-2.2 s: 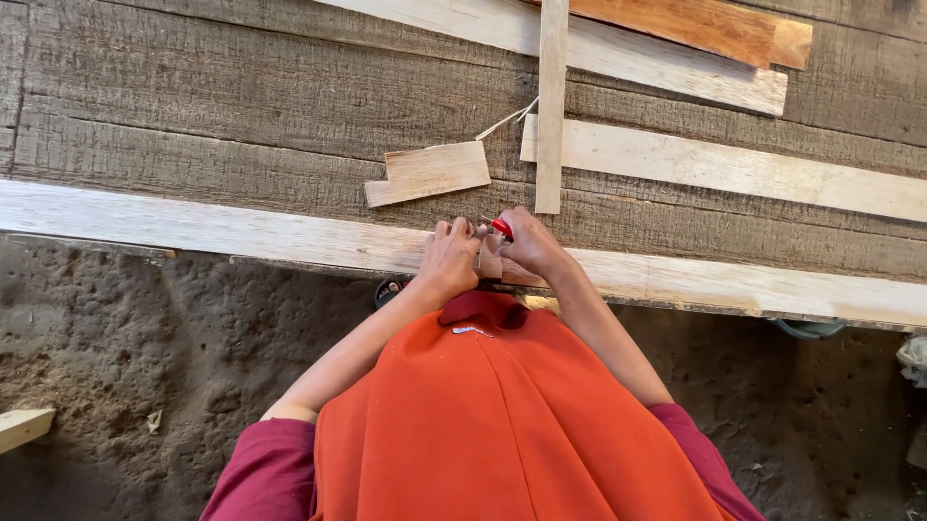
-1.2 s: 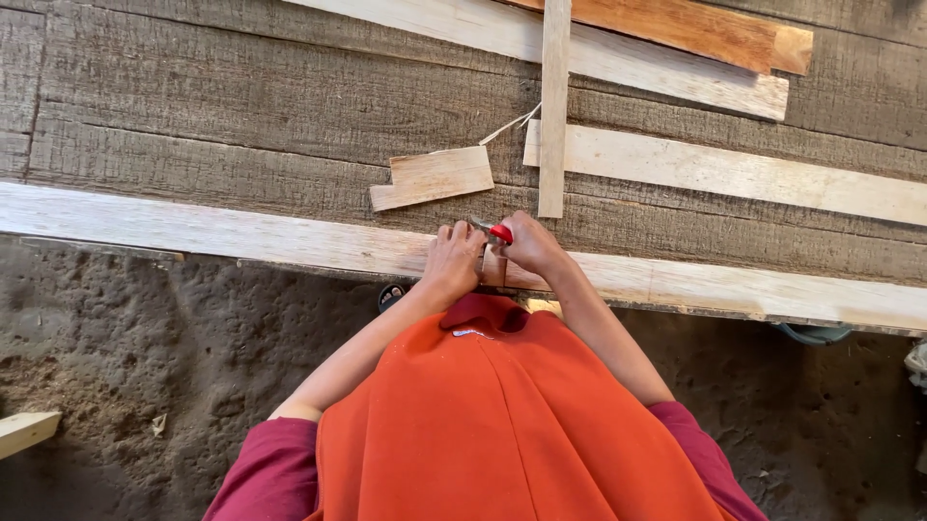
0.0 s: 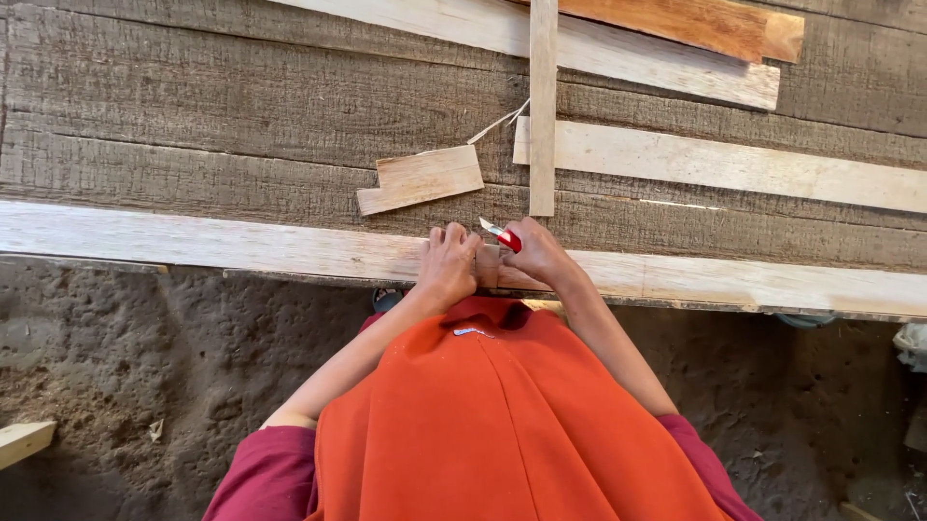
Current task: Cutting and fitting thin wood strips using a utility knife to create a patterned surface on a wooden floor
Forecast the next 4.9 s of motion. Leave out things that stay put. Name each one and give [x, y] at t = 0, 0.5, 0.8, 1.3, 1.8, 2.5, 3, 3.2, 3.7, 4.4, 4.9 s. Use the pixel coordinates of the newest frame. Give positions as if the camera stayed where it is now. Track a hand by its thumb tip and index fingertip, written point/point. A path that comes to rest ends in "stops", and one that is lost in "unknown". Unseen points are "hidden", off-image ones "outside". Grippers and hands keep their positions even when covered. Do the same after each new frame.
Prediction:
red utility knife: [508, 239] [509, 239] [503, 238] [495, 241] [500, 240] [508, 236] [490, 243] [492, 231] [490, 227] [522, 203] [499, 202]
long pale wood strip: [239, 245] [238, 245] [238, 243] [241, 245] [237, 244] [234, 244] [225, 241] [220, 244] [207, 240] [219, 215] [222, 211]
small rectangular wood piece: [488, 268] [488, 267] [489, 267] [487, 268] [488, 267] [485, 266] [477, 269] [482, 265] [481, 258] [489, 216] [488, 198]
left hand: [465, 273]/[474, 252] [468, 277]/[474, 255] [472, 279]/[474, 257] [475, 275]/[476, 256] [472, 277]/[474, 254] [465, 275]/[468, 246] [449, 271]/[461, 249] [451, 270]/[460, 250] [450, 271]/[458, 249] [460, 225]/[469, 211] [459, 221]/[469, 206]
right hand: [505, 263]/[506, 239] [505, 261]/[505, 239] [499, 258]/[502, 240] [493, 267]/[496, 237] [500, 274]/[503, 240] [495, 252]/[503, 228] [485, 259]/[492, 242] [485, 255]/[491, 242] [486, 252]/[487, 245] [491, 213]/[498, 209] [483, 222]/[494, 196]

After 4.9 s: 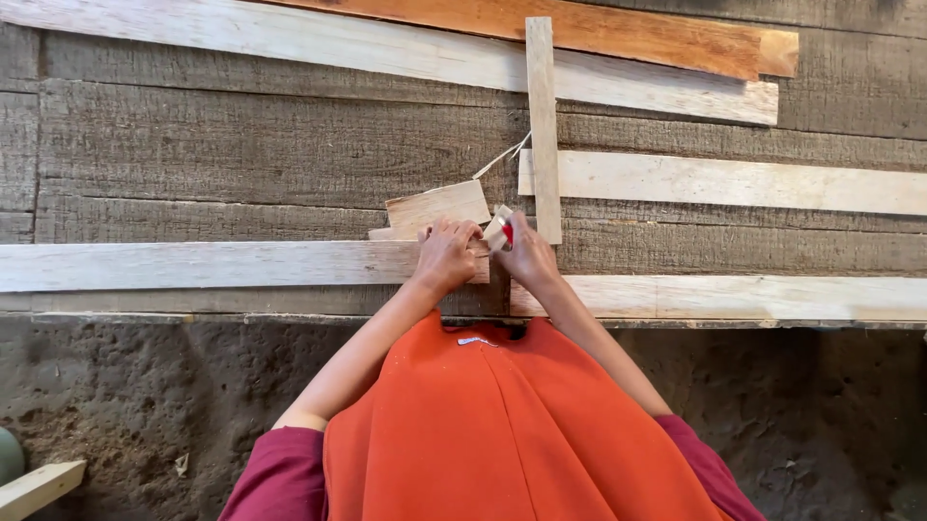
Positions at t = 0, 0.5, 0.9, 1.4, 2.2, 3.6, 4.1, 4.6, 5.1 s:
red utility knife: [508, 234] [514, 288] [499, 292] [499, 281] [510, 274] [509, 267] [491, 277] [524, 286] [501, 291]
small rectangular wood piece: [497, 229] [523, 200] stops
narrow wooden guide slat: [545, 130] [545, 130] [545, 130] [545, 130] [545, 130] [490, 160] [473, 180] stops
notched wood offcut: [433, 210] [433, 210] [433, 210] [433, 210] [433, 210] [398, 171] stops
left hand: [470, 254]/[479, 239] [480, 269]/[475, 233] [479, 275]/[481, 232] [481, 274]/[482, 232] [477, 275]/[483, 231] [445, 212]/[453, 188] [453, 269]/[474, 230] [469, 286]/[476, 236] [470, 286]/[475, 236]
right hand: [494, 256]/[503, 229] [495, 266]/[505, 272] [487, 270]/[498, 273] [489, 263]/[498, 266] [500, 253]/[505, 261] [481, 264]/[508, 260] [467, 277]/[495, 268] [505, 267]/[517, 259] [483, 282]/[494, 275]

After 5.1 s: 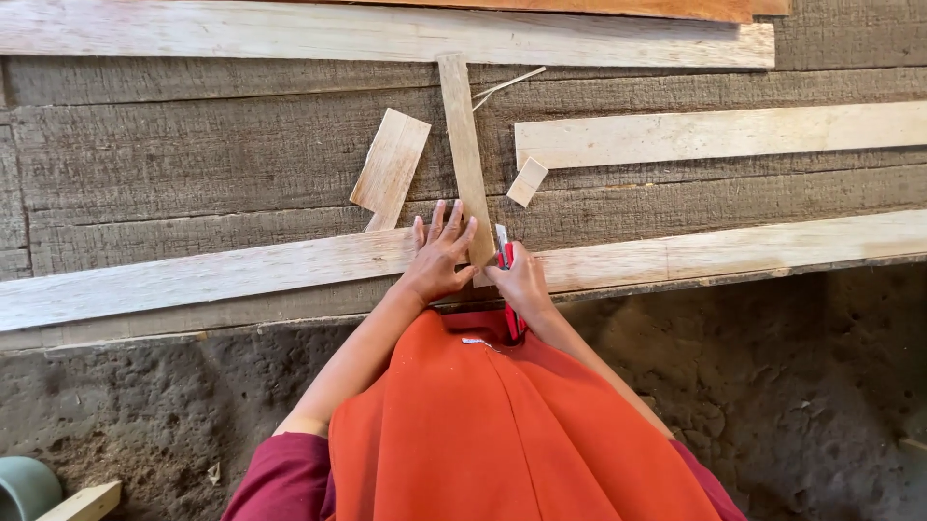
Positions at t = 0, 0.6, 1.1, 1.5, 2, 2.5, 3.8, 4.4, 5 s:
red utility knife: [508, 275] [504, 262] [504, 266] [501, 268] [502, 278] [501, 281] [501, 264] [505, 294] [505, 263]
right hand: [489, 268]/[499, 260] [490, 243]/[501, 246] [485, 243]/[495, 246] [490, 259]/[500, 260] [494, 279]/[503, 280] [497, 289]/[507, 292] [488, 261]/[498, 262] [504, 302]/[511, 306] [486, 242]/[497, 245]

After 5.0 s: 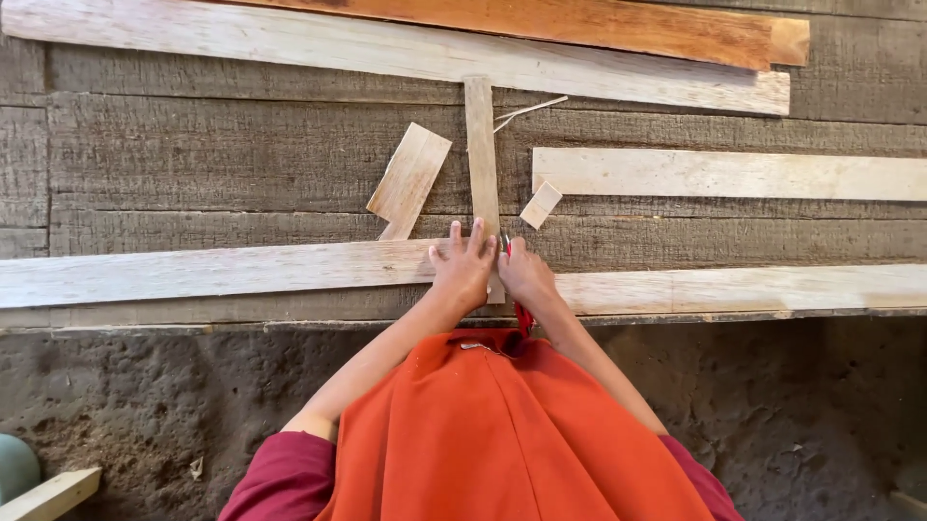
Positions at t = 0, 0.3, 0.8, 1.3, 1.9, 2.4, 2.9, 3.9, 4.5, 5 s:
red utility knife: [514, 279] [515, 285] [512, 298] [524, 287] [514, 286] [511, 297] [528, 323] [514, 284] [527, 326] [517, 290]
right hand: [497, 257]/[508, 261] [500, 268]/[510, 269] [504, 300]/[515, 304] [510, 266]/[518, 270] [503, 278]/[513, 282] [506, 304]/[513, 308] [508, 299]/[515, 302] [503, 278]/[513, 281] [511, 307]/[520, 313] [500, 269]/[510, 272]

